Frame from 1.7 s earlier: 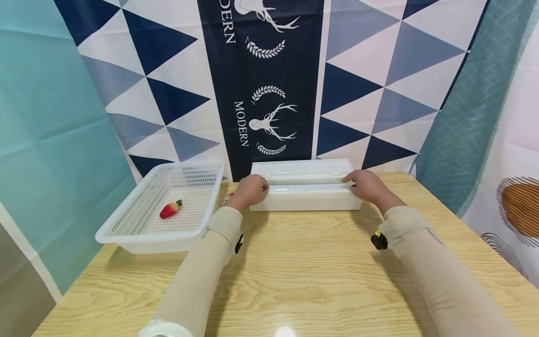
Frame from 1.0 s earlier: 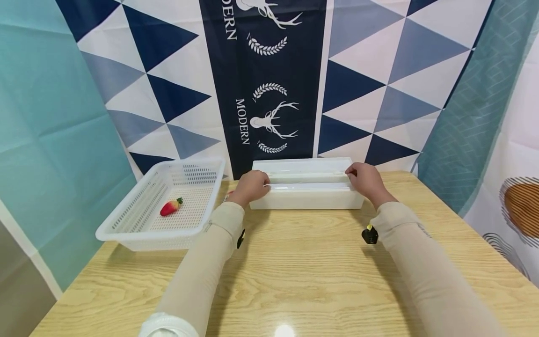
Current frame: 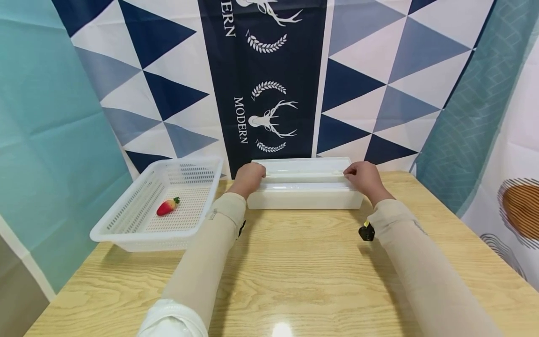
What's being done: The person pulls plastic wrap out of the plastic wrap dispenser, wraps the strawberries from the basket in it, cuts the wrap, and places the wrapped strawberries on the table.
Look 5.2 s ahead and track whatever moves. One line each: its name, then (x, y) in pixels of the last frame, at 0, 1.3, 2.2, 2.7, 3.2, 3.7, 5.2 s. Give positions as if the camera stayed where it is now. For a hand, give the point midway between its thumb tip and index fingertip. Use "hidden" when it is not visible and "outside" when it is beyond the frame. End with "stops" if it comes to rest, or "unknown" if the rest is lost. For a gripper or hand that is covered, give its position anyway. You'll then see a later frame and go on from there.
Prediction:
clear plastic wrap sheet: (305, 180) (304, 171) (305, 167) (306, 165) (307, 160) (306, 155) (309, 145)
left hand: (270, 177) (264, 165) (264, 157) (264, 150) (261, 144) (259, 140) (258, 120)
right hand: (355, 175) (357, 159) (361, 152) (364, 146) (365, 138) (365, 131) (375, 111)

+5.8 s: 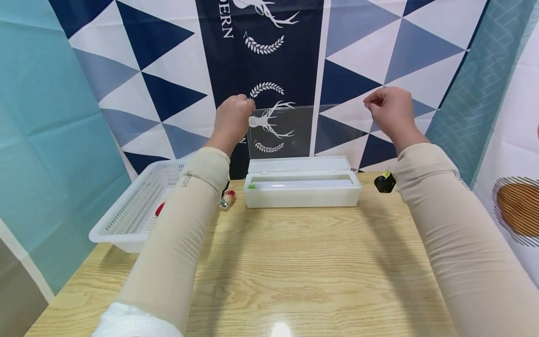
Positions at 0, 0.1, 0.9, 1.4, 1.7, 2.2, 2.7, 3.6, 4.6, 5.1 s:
clear plastic wrap sheet: (307, 139) (308, 139) (309, 132) (309, 127) (310, 127) (313, 144) (313, 191) (306, 233) (307, 239) (305, 238)
left hand: (256, 111) (257, 110) (255, 97) (252, 90) (252, 89) (254, 127) (257, 204) (267, 275) (259, 291) (254, 300)
right hand: (375, 102) (376, 100) (383, 87) (386, 79) (387, 80) (404, 119) (413, 197) (376, 270) (378, 289) (366, 276)

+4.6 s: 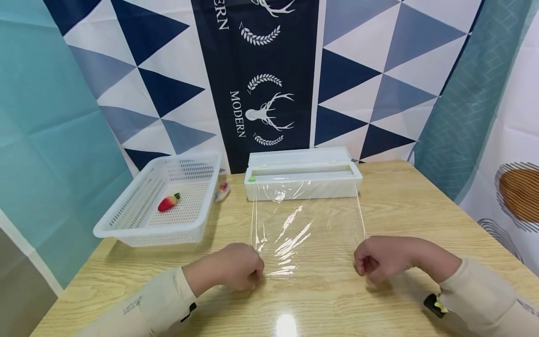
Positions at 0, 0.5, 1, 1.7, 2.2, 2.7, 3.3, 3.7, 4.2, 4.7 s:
left hand: (261, 282) (256, 292) (266, 274) (240, 215) (212, 186) (203, 175) (187, 187) (184, 195) (183, 206) (184, 205)
right hand: (377, 279) (365, 266) (347, 248) (341, 254) (339, 254) (339, 254) (339, 254) (339, 255) (336, 260) (337, 261)

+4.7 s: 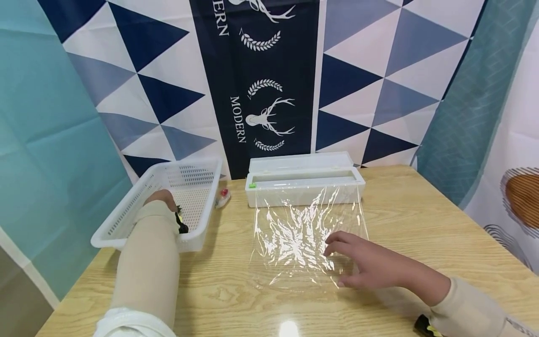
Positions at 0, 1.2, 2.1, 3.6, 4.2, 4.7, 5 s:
red strawberry with green leaves: hidden (184, 176) (227, 199) (314, 254) (319, 257) (318, 261) (317, 262)
left hand: (183, 211) (204, 171) (245, 201) (328, 258) (333, 261) (331, 259) (305, 276)
right hand: (340, 269) (341, 268) (346, 268) (350, 270) (352, 270) (357, 273) (375, 287)

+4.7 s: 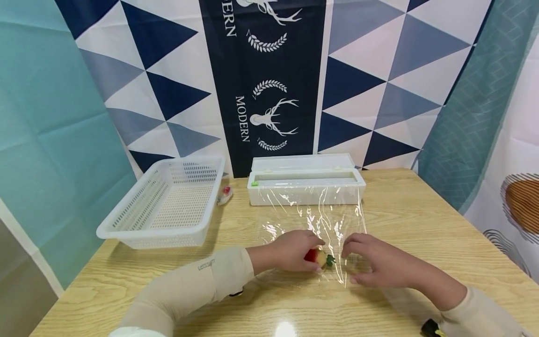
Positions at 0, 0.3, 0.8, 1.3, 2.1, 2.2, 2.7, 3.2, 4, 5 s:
left hand: (330, 257) (304, 273) (265, 283) (261, 270) (268, 251) (269, 252) (266, 253) (260, 252) (260, 254) (259, 260)
right hand: (356, 270) (374, 285) (385, 290) (386, 280) (378, 259) (376, 259) (377, 264) (387, 264) (383, 263) (385, 268)

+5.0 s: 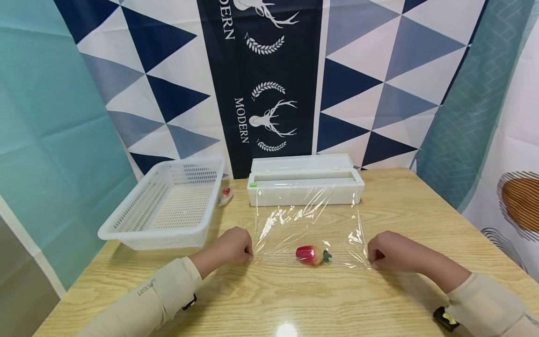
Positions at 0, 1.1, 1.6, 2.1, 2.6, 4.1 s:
clear plastic wrap sheet: (309, 227) (308, 221) (308, 220) (309, 218) (308, 213) (307, 208)
red strawberry with green leaves: (312, 255) (312, 255) (311, 252) (312, 251) (313, 243) (311, 234)
left hand: (259, 259) (311, 261) (312, 256) (314, 251) (314, 236) (312, 235)
right hand: (383, 266) (334, 263) (331, 256) (331, 249) (331, 236) (327, 235)

